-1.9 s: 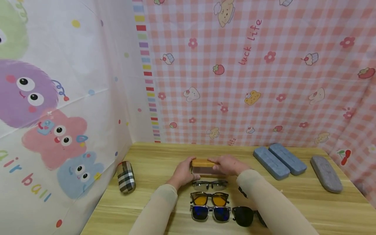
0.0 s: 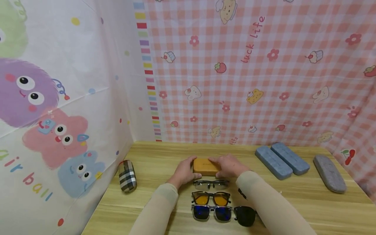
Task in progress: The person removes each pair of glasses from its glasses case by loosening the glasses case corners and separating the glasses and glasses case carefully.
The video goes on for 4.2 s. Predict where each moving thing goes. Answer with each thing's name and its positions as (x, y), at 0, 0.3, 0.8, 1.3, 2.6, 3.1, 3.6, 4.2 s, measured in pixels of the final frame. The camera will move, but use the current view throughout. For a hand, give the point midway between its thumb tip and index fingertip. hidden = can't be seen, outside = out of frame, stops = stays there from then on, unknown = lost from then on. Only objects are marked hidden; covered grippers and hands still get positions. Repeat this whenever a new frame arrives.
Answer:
orange glasses case: (209, 166) (209, 167) (213, 166) (246, 161) (327, 187) (324, 190) (326, 194) (327, 194)
plaid glasses case: (128, 176) (128, 176) (128, 176) (128, 176) (127, 171) (133, 169) (156, 164) (182, 152)
left hand: (198, 163) (197, 164) (191, 163) (183, 166) (133, 170) (134, 172) (155, 165) (181, 156)
right hand: (210, 164) (211, 164) (217, 165) (249, 162) (327, 197) (324, 202) (296, 176) (256, 163)

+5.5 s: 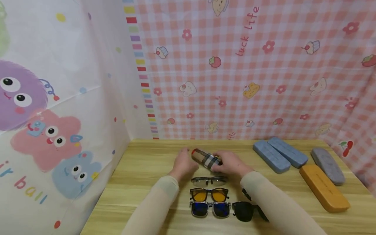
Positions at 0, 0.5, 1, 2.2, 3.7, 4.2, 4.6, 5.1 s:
left hand: (192, 155) (197, 159) stops
right hand: (211, 158) (212, 159) (214, 159) (213, 157) (213, 158) (213, 157) (213, 154) (213, 150)

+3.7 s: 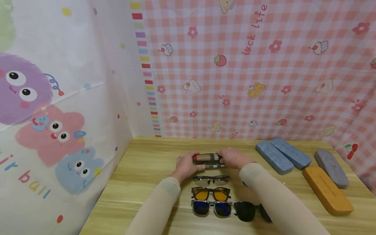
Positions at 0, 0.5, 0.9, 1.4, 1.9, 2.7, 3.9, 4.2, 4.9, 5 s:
thin wire-frame clear glasses: hidden hidden hidden (211, 164) (211, 164) (211, 164) (210, 164) (210, 163) (237, 168) (241, 170)
right hand: (215, 158) (215, 156) (215, 153) (215, 150) (214, 147) (209, 159) (210, 161) (213, 161) (238, 168) (241, 170)

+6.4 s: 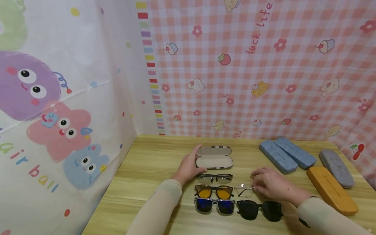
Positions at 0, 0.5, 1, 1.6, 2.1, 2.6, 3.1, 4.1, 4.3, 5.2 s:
right hand: (250, 186) (248, 170) (229, 143) (214, 147) (214, 148) (214, 152) (214, 155) (215, 160) stops

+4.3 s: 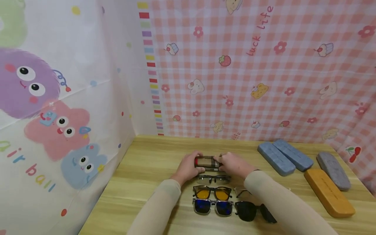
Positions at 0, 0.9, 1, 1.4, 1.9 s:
plaid glasses case: (210, 163) (208, 164) (208, 164) (209, 164) (224, 159)
right hand: (213, 161) (214, 162) (214, 162) (214, 162) (227, 161)

